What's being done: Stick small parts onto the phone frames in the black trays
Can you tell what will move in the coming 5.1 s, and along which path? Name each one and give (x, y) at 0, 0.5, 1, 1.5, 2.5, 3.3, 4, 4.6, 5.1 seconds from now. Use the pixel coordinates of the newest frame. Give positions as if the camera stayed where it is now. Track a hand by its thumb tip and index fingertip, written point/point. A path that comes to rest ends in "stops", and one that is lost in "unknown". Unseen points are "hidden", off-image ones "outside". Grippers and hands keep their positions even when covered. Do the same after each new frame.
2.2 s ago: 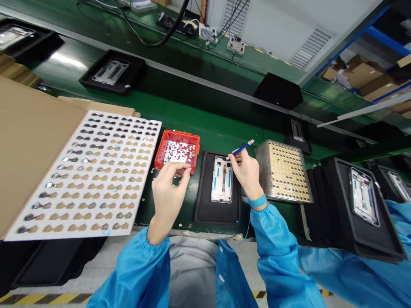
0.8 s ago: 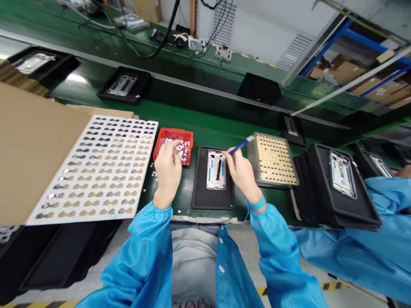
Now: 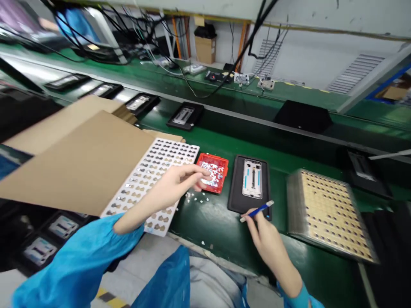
blue pen-shaped pick tool: (257, 210) (252, 168) (261, 171) (389, 223) (300, 250) (297, 247) (282, 223) (265, 220) (263, 219)
black tray with phone frame: (250, 187) (263, 144) (281, 151) stops
black tray with phone frame: (186, 115) (186, 115) (218, 175) (248, 232) (251, 218) stops
left hand: (204, 172)/(207, 176) (182, 117)/(175, 114) unknown
right hand: (246, 216)/(243, 216) (243, 169)/(239, 174) (251, 167)/(247, 171) (339, 205)/(341, 206) (278, 255)/(270, 247) (276, 241)/(271, 238) (260, 231)/(264, 228) (256, 227)/(253, 227) (254, 228)/(253, 227)

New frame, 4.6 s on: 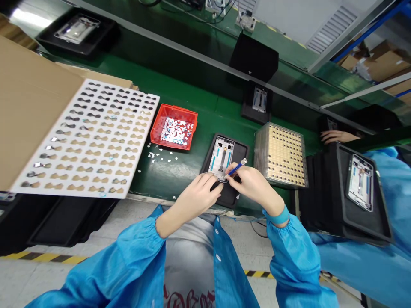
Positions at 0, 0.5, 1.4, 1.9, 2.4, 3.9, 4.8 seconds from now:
blue pen-shaped pick tool: (236, 169) (234, 168) (249, 173) (195, 162) outside (246, 135) (240, 133)
left hand: (216, 191)/(222, 185) (221, 192)/(226, 180) (223, 194)/(226, 180) (112, 184)/(120, 171) (51, 192)/(36, 173) (174, 130)/(179, 118) (209, 147)/(213, 149)
right hand: (228, 176)/(224, 176) (226, 177)/(225, 176) (232, 169)/(235, 171) (155, 168)/(150, 168) outside/(1, 172) (234, 138)/(231, 139) (233, 139)/(230, 137)

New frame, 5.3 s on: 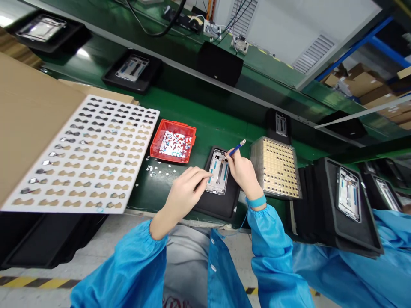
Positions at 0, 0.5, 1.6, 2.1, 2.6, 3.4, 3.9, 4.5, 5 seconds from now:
blue pen-shaped pick tool: (235, 150) (216, 213) (242, 135) (237, 154) (320, 170) (275, 193) (246, 199) (240, 204) (239, 201)
black tray with phone frame: (132, 70) (132, 70) (132, 70) (163, 111) (201, 162) (218, 185) stops
left hand: (206, 176)/(213, 177) (167, 146)/(167, 150) (139, 79)/(131, 76) unknown
right hand: (227, 157)/(227, 152) (211, 224)/(208, 224) (228, 134)/(223, 132) (226, 151)/(217, 154) (291, 166)/(290, 166) (254, 196)/(248, 195) (231, 200)/(225, 198) (228, 203)/(222, 200) (228, 197)/(223, 196)

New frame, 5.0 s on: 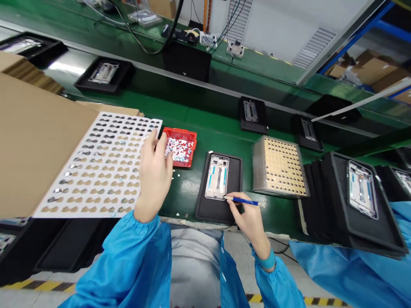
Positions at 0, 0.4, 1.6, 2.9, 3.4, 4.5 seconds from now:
blue pen-shaped pick tool: (241, 200) (236, 199) (278, 203) (122, 119) (102, 112) (201, 174)
left hand: (169, 150)/(171, 136) (210, 198)/(217, 196) (213, 206)/(223, 196) (195, 214)/(194, 211) (192, 215)/(188, 213) (174, 193)/(178, 191)
right hand: (230, 197)/(226, 197) (228, 195)/(222, 196) (252, 198)/(251, 199) (111, 140)/(109, 138) (89, 129)/(87, 128) (185, 185)/(192, 182)

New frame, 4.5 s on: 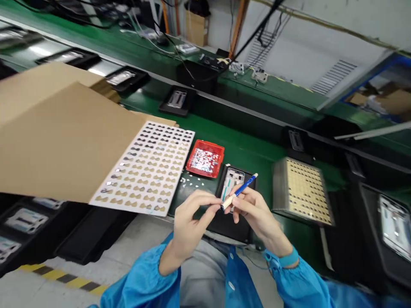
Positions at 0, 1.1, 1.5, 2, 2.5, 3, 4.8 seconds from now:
blue pen-shaped pick tool: (240, 190) (249, 167) (248, 165) (248, 166) (239, 171) (252, 218) (352, 201)
black tray with phone frame: (178, 100) (178, 100) (178, 100) (178, 100) (178, 100) (178, 100) (243, 202)
left hand: (215, 203)/(219, 202) (206, 162)/(209, 162) (209, 163)/(211, 163) (208, 163)/(211, 163) (209, 163)/(211, 163) (210, 169)/(207, 177) (218, 204)/(216, 186)
right hand: (230, 198)/(229, 195) (243, 172)/(241, 170) (242, 171)/(240, 168) (242, 171)/(240, 169) (240, 173)/(237, 172) (237, 222)/(232, 224) (325, 194)/(326, 195)

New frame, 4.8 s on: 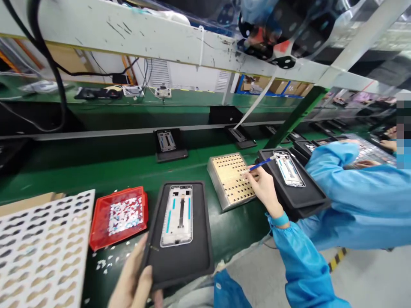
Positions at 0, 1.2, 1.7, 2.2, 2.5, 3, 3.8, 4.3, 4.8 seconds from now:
blue pen-shaped pick tool: (258, 165) (200, 228) (197, 231) (213, 213) (209, 214) (205, 220) (204, 213) (214, 212) (128, 245)
black tray with phone frame: (180, 231) (185, 221) stops
left hand: (149, 260)/(146, 234) (173, 240)/(176, 243) (169, 251)/(178, 244) (123, 218)/(128, 217) (110, 233)/(121, 220) (195, 248)/(197, 236) (196, 249)/(198, 232) (195, 252)/(199, 230) outside
right hand: (243, 170)/(245, 170) (177, 241)/(183, 234) (181, 241)/(185, 239) (197, 224)/(200, 223) (199, 227)/(199, 227) (196, 228)/(197, 229) (194, 228)/(196, 228) (196, 220)/(201, 220) (89, 285)/(90, 286)

